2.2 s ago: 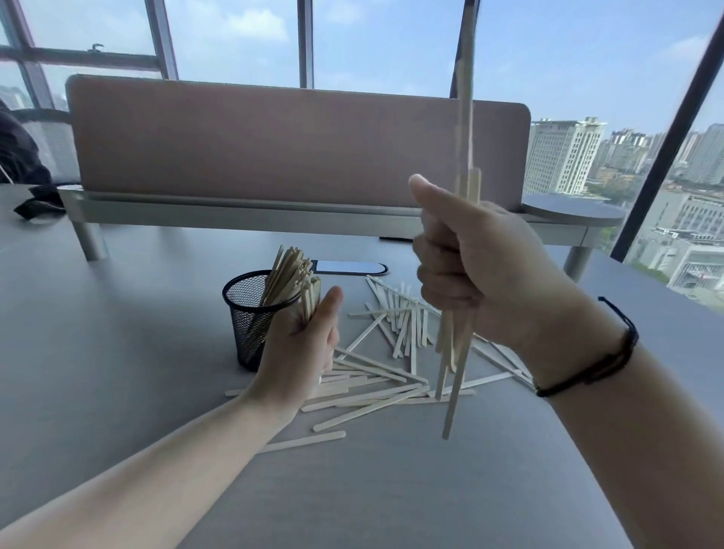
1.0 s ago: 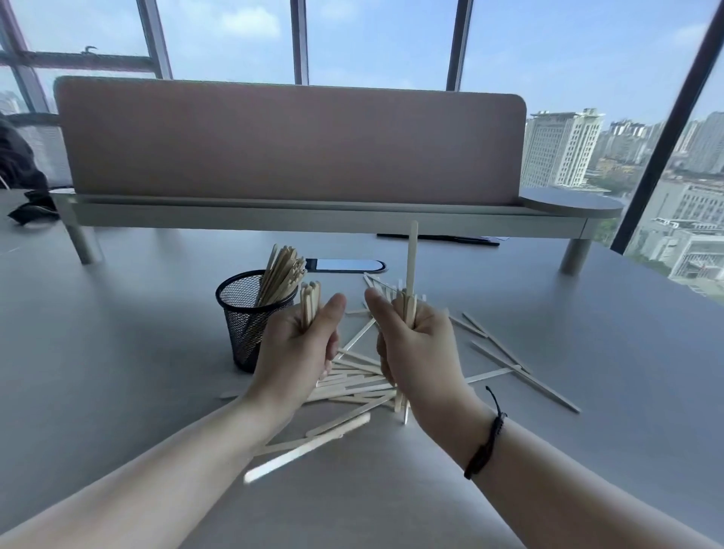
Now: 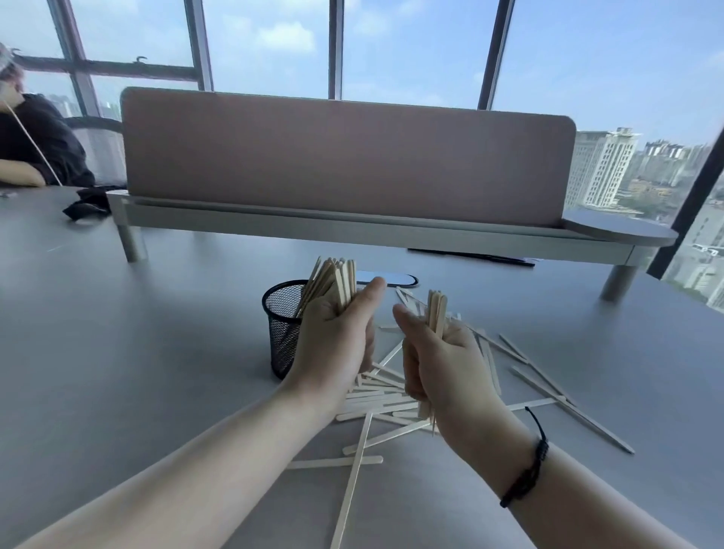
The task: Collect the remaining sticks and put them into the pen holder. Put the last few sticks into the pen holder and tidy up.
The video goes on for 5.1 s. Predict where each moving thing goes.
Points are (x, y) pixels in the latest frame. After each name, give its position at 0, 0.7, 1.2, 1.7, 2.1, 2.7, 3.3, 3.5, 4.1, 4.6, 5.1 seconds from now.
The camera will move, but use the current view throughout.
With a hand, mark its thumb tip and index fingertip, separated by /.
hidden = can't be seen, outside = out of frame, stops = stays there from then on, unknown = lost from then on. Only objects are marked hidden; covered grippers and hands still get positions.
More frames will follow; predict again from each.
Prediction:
bundle of wooden sticks: (345, 294) (291, 230) (295, 293) hidden hidden hidden hidden hidden hidden hidden hidden
bundle of wooden sticks: (434, 337) (423, 337) (314, 273) hidden hidden hidden hidden hidden hidden hidden hidden
pile of wooden sticks: (382, 394) (382, 394) (382, 394) (382, 394) (382, 394) (420, 376) (416, 388) (433, 382) (429, 385) (430, 400) (429, 395)
left hand: (379, 282)/(354, 336) (302, 174)/(305, 225) (313, 224)/(302, 264) (322, 174)/(317, 181) (438, 302)/(428, 309) (415, 367)/(402, 344) (431, 419)/(419, 349) (428, 407)/(422, 357) (428, 410)/(429, 372) (436, 427)/(445, 389) (429, 410)/(420, 371)
right hand: (397, 308)/(429, 356) (391, 294)/(421, 352) (302, 173)/(309, 199) (357, 320)/(361, 327) (350, 472)/(339, 459) (393, 423)/(396, 421) (433, 370)/(440, 369) (490, 340)/(504, 333) (489, 355)/(496, 352) (472, 356)/(481, 350) (502, 355)/(511, 348)

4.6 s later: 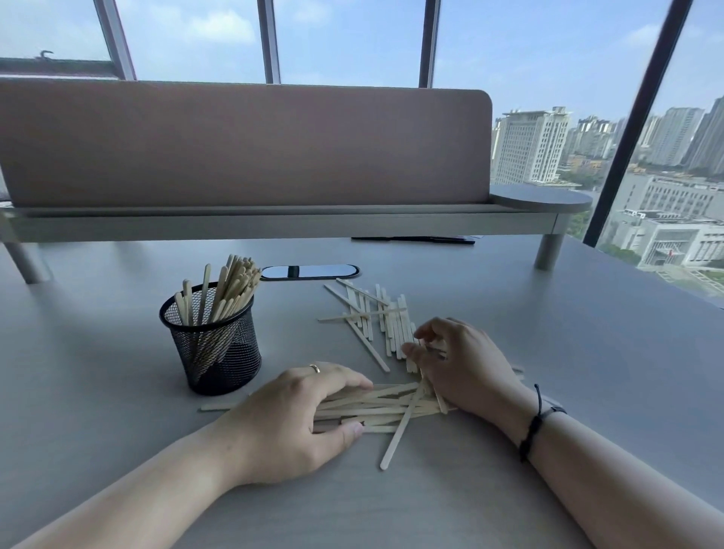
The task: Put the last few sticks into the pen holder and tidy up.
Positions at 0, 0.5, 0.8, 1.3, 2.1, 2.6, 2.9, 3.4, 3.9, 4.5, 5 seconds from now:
pile of wooden sticks: (373, 391) (370, 387) (370, 390) (369, 402) (369, 413) (362, 413) (352, 416) (368, 405) (369, 403) (374, 407) (383, 394)
left hand: (363, 422)/(373, 380) (355, 406)/(350, 365) (352, 397)/(340, 359) (344, 427)/(333, 357) (352, 440)/(353, 386) (357, 421)/(351, 358) (372, 468)/(351, 345) (335, 406)/(353, 353) (360, 421)/(358, 358) (373, 453)/(362, 376) (350, 424)/(357, 398)
right hand: (404, 341)/(415, 333) (430, 337)/(443, 328) (463, 406)/(469, 358) (469, 421)/(465, 410) (428, 436)/(413, 398) (408, 418)/(383, 404) (367, 405)/(353, 396) (357, 293)/(384, 283) (334, 341)/(332, 333) (403, 386)/(413, 334) (385, 428)/(397, 345)

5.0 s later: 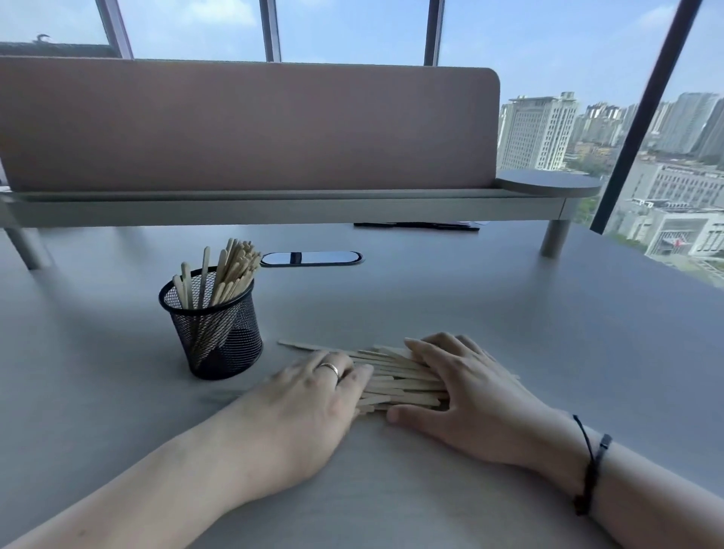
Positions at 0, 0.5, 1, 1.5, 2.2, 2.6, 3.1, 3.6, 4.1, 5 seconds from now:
pile of wooden sticks: (385, 379) (388, 384) (385, 387) (376, 394) (375, 390) (359, 391) (349, 384) (353, 384) (345, 393) (320, 398)
thick bundle of wooden sticks: hidden hidden hidden (329, 336) (311, 324) (318, 336) (292, 338) (307, 342) (304, 340) (265, 348)
left hand: (352, 409)/(358, 382) (380, 411)/(374, 367) (362, 396)/(362, 389) (318, 342)/(325, 337) (352, 296)/(325, 363) (344, 316)/(326, 378) (318, 302)/(324, 346) (341, 317)/(314, 377) (342, 315)/(305, 374) (290, 287)/(269, 355)
right hand: (387, 412)/(399, 330) (390, 412)/(398, 335) (391, 413)/(398, 335) (395, 415)/(408, 313) (362, 407)/(397, 371) (358, 406)/(390, 367) (359, 404)/(408, 383) (359, 400)/(413, 381) (358, 392)/(383, 358) (390, 346)/(406, 346)

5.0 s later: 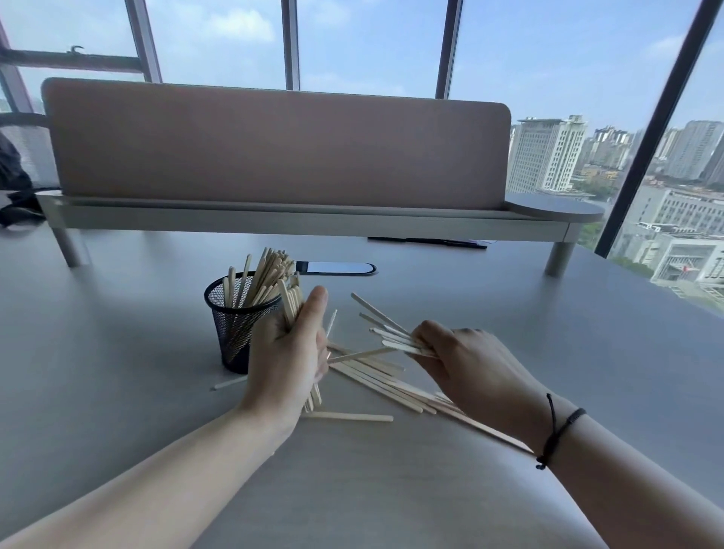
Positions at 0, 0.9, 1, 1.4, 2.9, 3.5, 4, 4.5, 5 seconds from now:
thick bundle of wooden sticks: (301, 345) (289, 308) (268, 289) (332, 335) (179, 206) (233, 281) hidden hidden hidden
bundle of wooden sticks: (419, 349) (403, 350) (413, 342) (422, 314) (322, 215) (252, 273) hidden hidden hidden
left hand: (325, 292)/(304, 351) (297, 251)/(320, 281) (268, 231)/(288, 268) (368, 290)/(356, 348) (182, 125)/(181, 186) (255, 210)/(262, 246) (294, 312)/(258, 212) (255, 267)/(235, 212) (392, 345)/(380, 289)
right hand: (408, 349)/(421, 350) (373, 350)/(419, 371) (379, 342)/(436, 358) (384, 274)/(429, 323) (316, 131)/(337, 189) (242, 193)/(243, 219) (282, 215)/(262, 234) (385, 376)/(386, 344) (391, 395)/(394, 351)

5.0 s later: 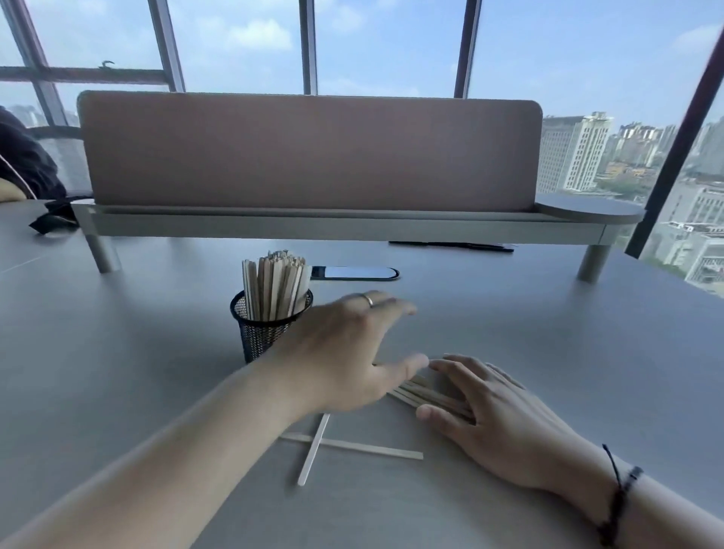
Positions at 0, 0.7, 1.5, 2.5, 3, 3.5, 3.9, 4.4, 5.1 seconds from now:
pile of wooden sticks: (413, 396) (425, 398) (400, 410) (415, 412) (415, 396) hidden hidden hidden hidden
small bundle of wooden sticks: hidden hidden hidden hidden hidden (379, 381) (420, 410) (428, 412) (416, 403)
left hand: (427, 356)/(411, 297) (453, 404)/(438, 372) (430, 537)/(412, 364) (432, 420)/(431, 364) (387, 400)/(412, 383) (357, 390)/(382, 374) (395, 410)/(425, 397) (433, 421)/(428, 388) (422, 413)/(418, 377)
right hand: (425, 410)/(424, 361) (467, 350)/(463, 362) (457, 399)/(452, 372) (447, 406)/(448, 409) (492, 413)/(477, 383) (507, 380)/(496, 378) (496, 364)/(496, 365) (447, 385)/(439, 377) (422, 429)/(419, 393)

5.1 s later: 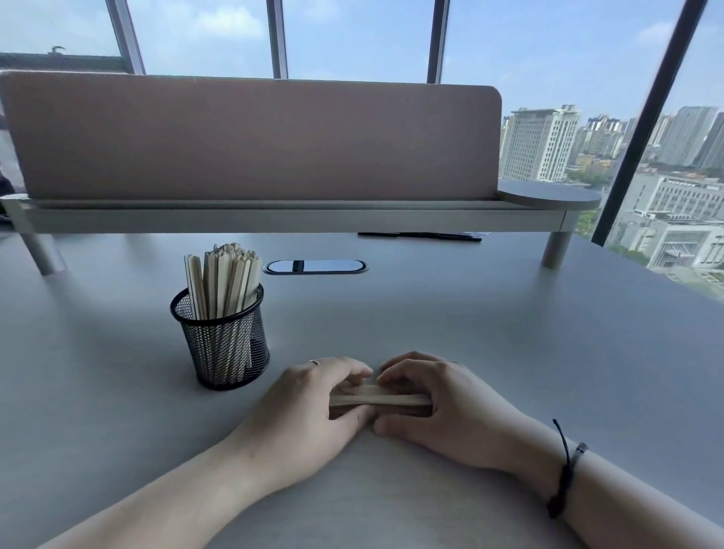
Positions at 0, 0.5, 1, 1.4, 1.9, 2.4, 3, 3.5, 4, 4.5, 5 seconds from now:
small bundle of wooden sticks: (371, 398) (368, 399) (362, 399) (369, 401) (365, 403) (369, 404) (307, 327) (277, 335) (274, 339) (276, 334) (186, 241)
few wooden sticks: hidden hidden hidden hidden hidden hidden (375, 414) (368, 409) (388, 384) (397, 344) (318, 262)
left hand: (377, 408)/(374, 371) (378, 402)/(368, 350) (386, 409)/(393, 385) (374, 404)/(382, 381) (377, 410)/(383, 395) (368, 403)/(367, 406) (311, 329)/(301, 357) (316, 324)/(272, 375) (309, 318)/(272, 376) (312, 321)/(271, 370) (216, 167)/(177, 245)
right hand: (377, 424)/(376, 387) (386, 352)/(380, 358) (368, 357)/(370, 378) (369, 419)/(363, 378) (373, 396)/(379, 398) (372, 407)/(387, 404) (368, 433)/(368, 385) (373, 399)/(376, 400) (395, 380)/(402, 389) (346, 352)/(394, 389) (289, 213)/(323, 266)

